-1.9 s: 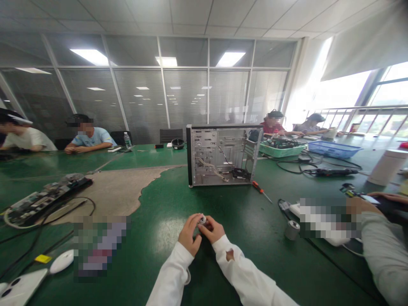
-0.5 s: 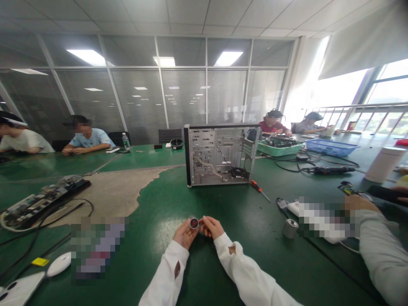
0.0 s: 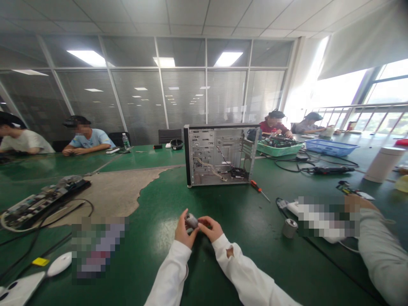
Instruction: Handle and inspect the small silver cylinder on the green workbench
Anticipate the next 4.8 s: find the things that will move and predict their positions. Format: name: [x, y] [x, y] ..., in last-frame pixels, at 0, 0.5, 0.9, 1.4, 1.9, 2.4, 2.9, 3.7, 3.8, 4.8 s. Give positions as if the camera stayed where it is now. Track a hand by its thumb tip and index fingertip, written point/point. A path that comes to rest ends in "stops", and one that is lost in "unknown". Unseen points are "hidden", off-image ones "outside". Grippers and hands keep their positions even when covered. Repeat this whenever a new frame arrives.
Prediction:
small silver cylinder: [192, 221] [195, 228] [193, 227] [194, 226] [193, 226] [197, 230] [198, 233] [192, 228] stops
left hand: [198, 227]/[188, 211] [194, 233]/[195, 212] [194, 232]/[193, 212] [197, 230]/[190, 210] [197, 235]/[193, 219] [203, 240]/[201, 220] [203, 242]/[203, 222] [195, 236]/[194, 224] [193, 235]/[192, 222] [185, 237]/[190, 222]
right hand: [199, 226]/[199, 222] [201, 232]/[197, 225] [201, 232]/[198, 225] [201, 235]/[197, 231] [204, 228]/[200, 222] [202, 230]/[197, 226] [201, 230]/[199, 230] [210, 223]/[209, 223] [211, 224]/[210, 224] [218, 227]/[212, 222]

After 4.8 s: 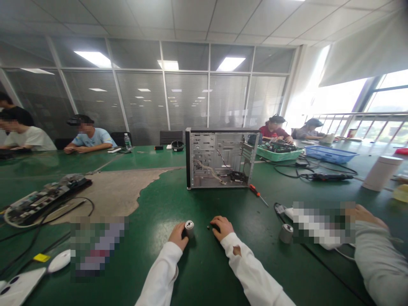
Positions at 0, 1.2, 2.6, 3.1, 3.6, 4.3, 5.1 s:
small silver cylinder: [189, 229] [203, 234] [311, 252] stops
left hand: [184, 239]/[189, 224] [184, 236]/[190, 233] outside unknown
right hand: [216, 230]/[211, 224] [205, 242]/[207, 222] [310, 258]/[320, 246] [298, 261]/[302, 247] [214, 234]/[207, 228] unknown

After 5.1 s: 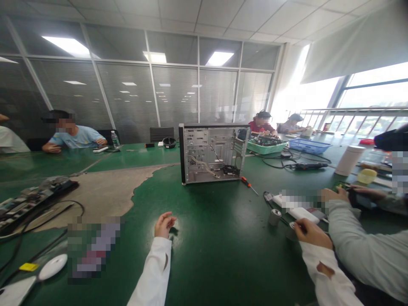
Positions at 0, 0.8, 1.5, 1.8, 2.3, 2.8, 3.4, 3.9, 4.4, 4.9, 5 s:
small silver cylinder: [274, 218] [273, 211] [225, 217] [191, 215] [188, 217] [189, 217] [190, 217] [189, 219] [190, 223] [191, 229] [191, 230]
left hand: [170, 217]/[170, 214] [171, 219]/[170, 215] [172, 220]/[172, 217] [175, 221]/[175, 216] [190, 222]/[185, 208] [193, 222]/[192, 212] [187, 218]/[182, 209] [186, 219]/[185, 211] [189, 222]/[188, 213] [192, 224]/[190, 212] [192, 226]/[191, 212]
right hand: [295, 225]/[297, 225] [271, 215]/[270, 204] [226, 219]/[221, 205] [191, 221]/[185, 201] [202, 228]/[201, 207] [200, 232]/[197, 208] [197, 231]/[196, 213] [197, 229]/[193, 220] [196, 232]/[194, 216] [196, 241]/[193, 216] [196, 243]/[192, 217]

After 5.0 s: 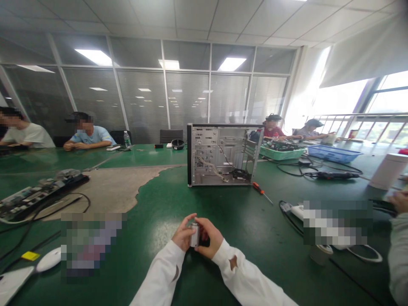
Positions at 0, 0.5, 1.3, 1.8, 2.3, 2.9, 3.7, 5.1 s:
small silver cylinder: [194, 235] [200, 226] [200, 229] [198, 229] [199, 228] [200, 227] [202, 226] [204, 228]
left hand: [195, 231]/[195, 215] [203, 232]/[197, 220] [197, 227]/[200, 220] [195, 225]/[202, 223] [195, 222]/[202, 226] [195, 220]/[205, 229] [205, 232]/[200, 224] [201, 234]/[203, 223]
right hand: [199, 251]/[196, 220] [202, 241]/[202, 218] [203, 244]/[202, 215] [201, 247]/[202, 217] [199, 240]/[201, 224] [201, 235]/[202, 225] [206, 237]/[206, 217] [210, 239]/[205, 214]

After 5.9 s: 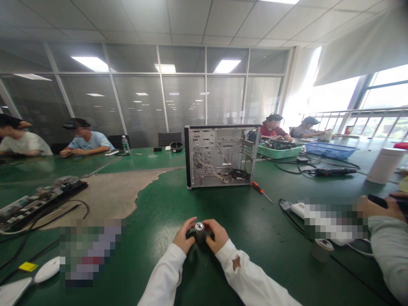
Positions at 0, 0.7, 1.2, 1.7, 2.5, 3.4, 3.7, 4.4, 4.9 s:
left hand: [194, 239]/[197, 219] [183, 229]/[183, 218] stops
right hand: [211, 239]/[201, 225] [207, 232]/[199, 228] [206, 237]/[197, 230] [205, 237]/[197, 229] [202, 227]/[199, 225] [215, 230]/[214, 230] [221, 232]/[216, 231] [230, 226]/[222, 223] [210, 232]/[206, 220]

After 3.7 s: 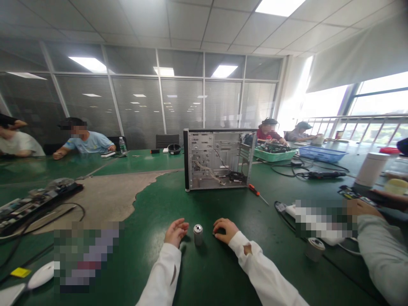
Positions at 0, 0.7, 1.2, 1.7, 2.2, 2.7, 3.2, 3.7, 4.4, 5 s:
small silver cylinder: [198, 235] [198, 235] [198, 235] [206, 225] [276, 215] [277, 218] [278, 222] stops
right hand: [220, 234]/[215, 232] [228, 228]/[220, 225] [209, 234]/[205, 222] [208, 229]/[210, 213] [272, 213]/[279, 207] [267, 212]/[273, 203] [216, 235]/[209, 238] [290, 212]/[291, 209] [285, 213]/[286, 211] [272, 218]/[274, 214]

